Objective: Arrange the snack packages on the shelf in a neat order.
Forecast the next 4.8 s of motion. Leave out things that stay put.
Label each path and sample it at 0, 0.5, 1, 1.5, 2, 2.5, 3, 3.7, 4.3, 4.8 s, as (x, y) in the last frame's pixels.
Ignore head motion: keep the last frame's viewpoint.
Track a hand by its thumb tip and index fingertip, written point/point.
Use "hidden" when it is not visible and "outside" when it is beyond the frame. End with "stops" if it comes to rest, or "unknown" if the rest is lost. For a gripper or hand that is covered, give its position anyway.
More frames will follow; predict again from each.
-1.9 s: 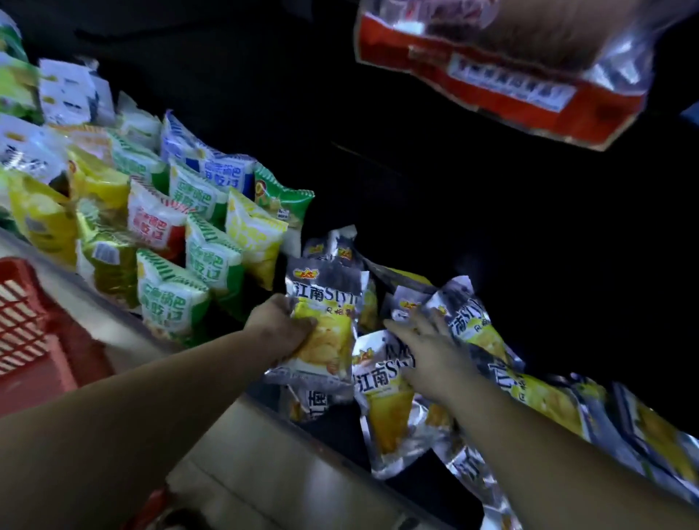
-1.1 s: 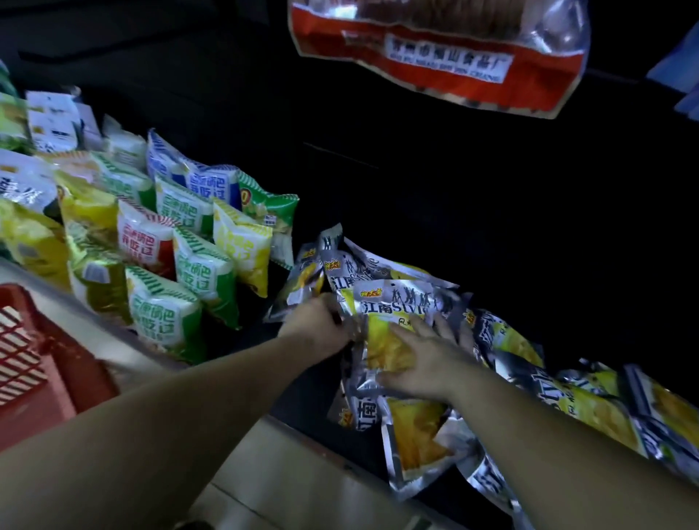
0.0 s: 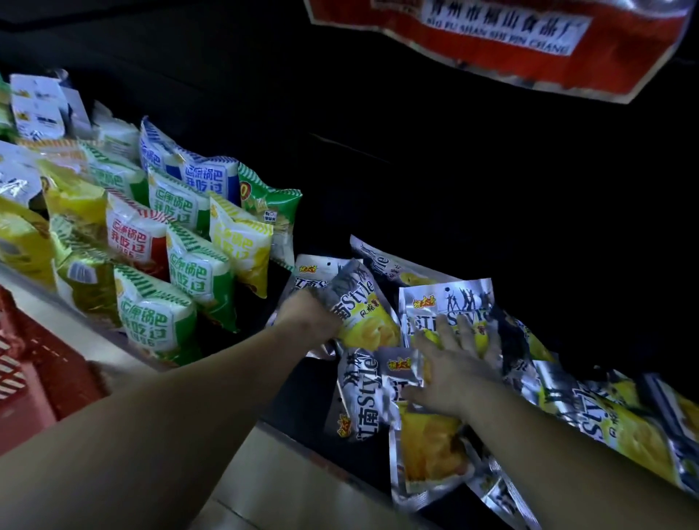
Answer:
silver and yellow snack packet: (446, 322) (463, 317) (455, 342) (426, 385) stops
silver and yellow snack packet: (309, 286) (333, 303) (331, 315) (328, 287) (333, 280) (321, 266) (288, 273) (305, 254) (286, 254) (307, 234)
silver and yellow snack packet: (360, 311) (385, 324) (385, 332) (378, 326) (326, 346) (326, 346) (326, 346) (327, 325) (322, 333) (326, 300)
left hand: (333, 317)/(329, 308) (385, 363)/(379, 314) (322, 321)/(303, 316) (347, 301)/(336, 302) (342, 332)/(347, 308) (305, 274)/(299, 239) (292, 256)/(274, 257) (296, 249)/(284, 252) (280, 252)/(265, 257) (292, 240)/(279, 249)
right hand: (399, 387)/(417, 321) (414, 368)/(414, 300) (369, 361)/(388, 313) (384, 295)/(386, 276) (372, 273)/(360, 268) (359, 261)/(353, 254) (360, 242)/(349, 235) (355, 302)/(372, 285) (362, 324)/(362, 290) (363, 282)/(369, 285)

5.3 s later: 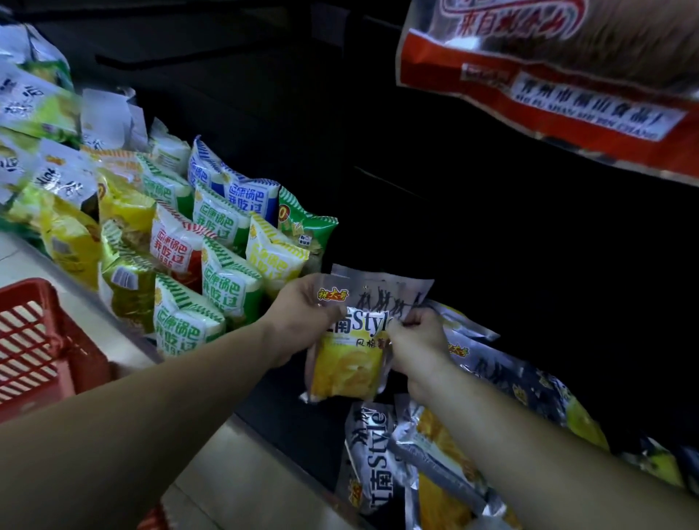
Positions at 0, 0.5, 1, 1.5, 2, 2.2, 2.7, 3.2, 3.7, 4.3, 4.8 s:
silver and yellow snack packet: (377, 286) (349, 329) (365, 328) (361, 309) (378, 243) stops
silver and yellow snack packet: (352, 341) (332, 346) (354, 342) (346, 312) (355, 308) (354, 301) (344, 293) (351, 270) (365, 281) (369, 286) (363, 300)
left hand: (347, 306)/(348, 298) (338, 337)/(344, 320) (347, 332)/(326, 333) (326, 312)/(315, 300) (343, 375)/(354, 321) (341, 358)/(344, 315) (353, 345)/(330, 331) (339, 312)/(342, 308) (337, 330)/(330, 325) (341, 334)/(338, 327) (336, 349)/(327, 334)
right hand: (392, 321)/(398, 318) (370, 316)/(369, 307) (393, 303)/(385, 280) (388, 295)/(399, 281) (426, 305)/(419, 301) (388, 329)/(379, 326) (375, 312)/(382, 308) (386, 326)/(377, 301) (398, 326)/(386, 308) (411, 315)/(401, 301) (413, 326)/(400, 319)

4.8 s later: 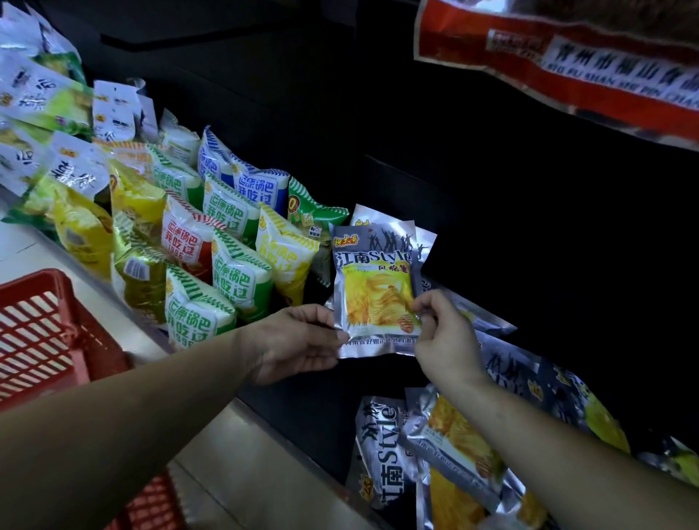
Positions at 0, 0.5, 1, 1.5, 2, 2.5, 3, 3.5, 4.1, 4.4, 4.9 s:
silver and yellow snack packet: (377, 290) (376, 280) (358, 277) (362, 283) (369, 270) (369, 270) (369, 270) (369, 270) (369, 270) (369, 270) (376, 255)
silver and yellow snack packet: (380, 451) (380, 451) (380, 451) (380, 455) (371, 416) (345, 352) (340, 344) (373, 350) (335, 327) (336, 320) (341, 321)
left hand: (346, 342)/(338, 327) (340, 318)/(337, 323) (342, 317)/(340, 293) (351, 332)/(329, 286) (354, 360)/(346, 367) (319, 353)/(312, 337) (323, 325)/(309, 333) (343, 343)/(343, 327) (301, 342)/(301, 322) (328, 374)/(318, 324) (331, 372)/(330, 321)
right hand: (425, 319)/(412, 312) (409, 342)/(394, 337) (382, 350)/(373, 309) (354, 422)/(359, 380) (391, 371)/(388, 371) (394, 308)/(392, 314) (395, 304)/(410, 310) (415, 332)/(412, 316) (384, 301)/(376, 312) (385, 293)/(381, 293) (407, 285)/(403, 271)

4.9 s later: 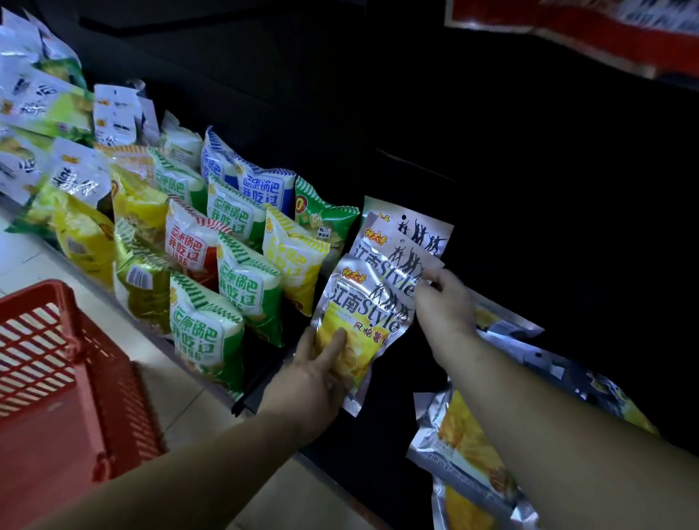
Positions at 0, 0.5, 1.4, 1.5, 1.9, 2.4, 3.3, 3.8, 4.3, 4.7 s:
silver and yellow snack packet: (467, 439) (467, 439) (467, 439) (467, 439) (467, 439) (493, 423) (489, 405) (438, 380) (357, 380) (343, 369)
silver and yellow snack packet: (395, 257) (394, 256) (409, 263) stops
silver and yellow snack packet: (356, 328) (355, 330) (362, 322) (360, 322) (361, 322) (361, 276) stops
left hand: (346, 382)/(343, 327) (352, 382)/(350, 323) (346, 385)/(353, 327) (345, 386)/(354, 328) (344, 390)/(353, 338) (474, 426)/(429, 382) (469, 405)/(442, 366) (416, 382)/(387, 350) (322, 367)/(305, 376) (311, 377)/(298, 355)
right hand: (425, 286)/(419, 271) (421, 281)/(417, 272) (424, 294)/(420, 315) (422, 295)/(417, 312) (425, 315)/(431, 329) (508, 383)/(517, 377) (525, 357)/(541, 328) (457, 345)/(466, 333) (407, 320)/(401, 307) (389, 328)/(389, 332)

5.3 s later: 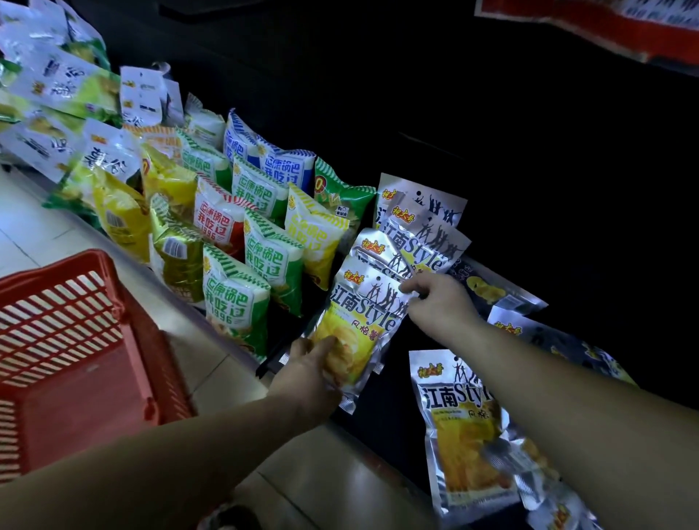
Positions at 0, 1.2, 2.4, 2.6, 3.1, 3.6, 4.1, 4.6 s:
silver and yellow snack packet: (461, 435) (473, 441) (539, 421) (538, 436) (467, 409) (470, 364) (497, 383) (453, 367)
silver and yellow snack packet: (494, 291) (494, 291) (563, 336) (573, 342) (517, 332) (546, 307) (529, 311) (522, 346)
silver and yellow snack packet: (530, 461) (542, 423) (528, 445) stops
left hand: (338, 388)/(334, 334) (456, 406)/(426, 397) (546, 413)/(506, 357) (523, 416)/(511, 378) (426, 365)/(434, 352) (413, 322)/(415, 309) (455, 317)/(464, 321) (454, 301)/(451, 317)
right hand: (415, 300)/(401, 285) (533, 347)/(526, 326) (613, 371)/(591, 349) (606, 381)/(607, 378) (517, 337)/(512, 301) (551, 308)/(545, 299) (499, 352)/(500, 351) (490, 329)/(488, 308)

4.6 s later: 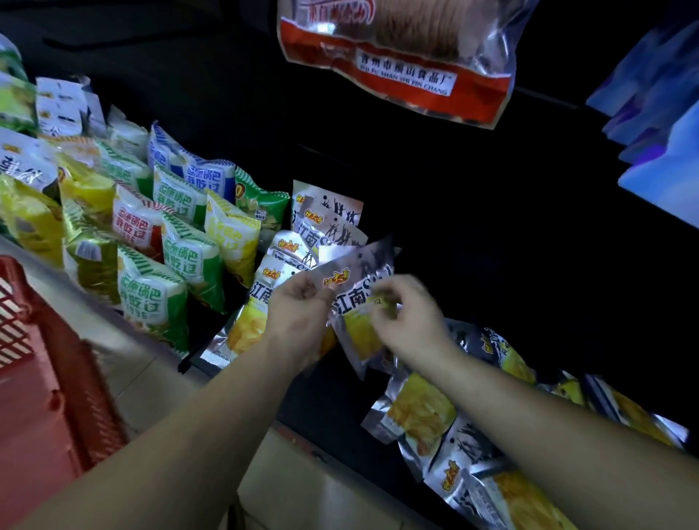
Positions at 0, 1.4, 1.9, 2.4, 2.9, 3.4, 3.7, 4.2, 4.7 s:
silver and yellow snack packet: (330, 333) (390, 295) (376, 293) (363, 304) (361, 303) (362, 303) (365, 302) (381, 291) (381, 283)
silver and yellow snack packet: (360, 304) (406, 236) (414, 257) (414, 257) (414, 257) (414, 257) (412, 263) (419, 252) (422, 256)
silver and yellow snack packet: (417, 413) (417, 413) (417, 413) (411, 405) (414, 422) (437, 406) stops
silver and yellow snack packet: (407, 318) (407, 318) (407, 318) (407, 318) (421, 333) (427, 324) (417, 335) stops
left hand: (337, 282)/(333, 295) (386, 346)/(386, 309) (373, 351)/(369, 299) (358, 361)/(356, 338) (356, 356)/(359, 348) (359, 360)/(358, 317) (360, 359)/(361, 313) (372, 361)/(376, 309) (372, 355)/(378, 304)
right hand: (367, 304)/(367, 287) (412, 266)/(436, 238) (398, 316)/(391, 295) (419, 370)/(424, 320) (375, 387)/(367, 373) (399, 340)/(393, 319) (406, 301)/(407, 285) (423, 298)/(420, 276) (407, 325)/(394, 299)

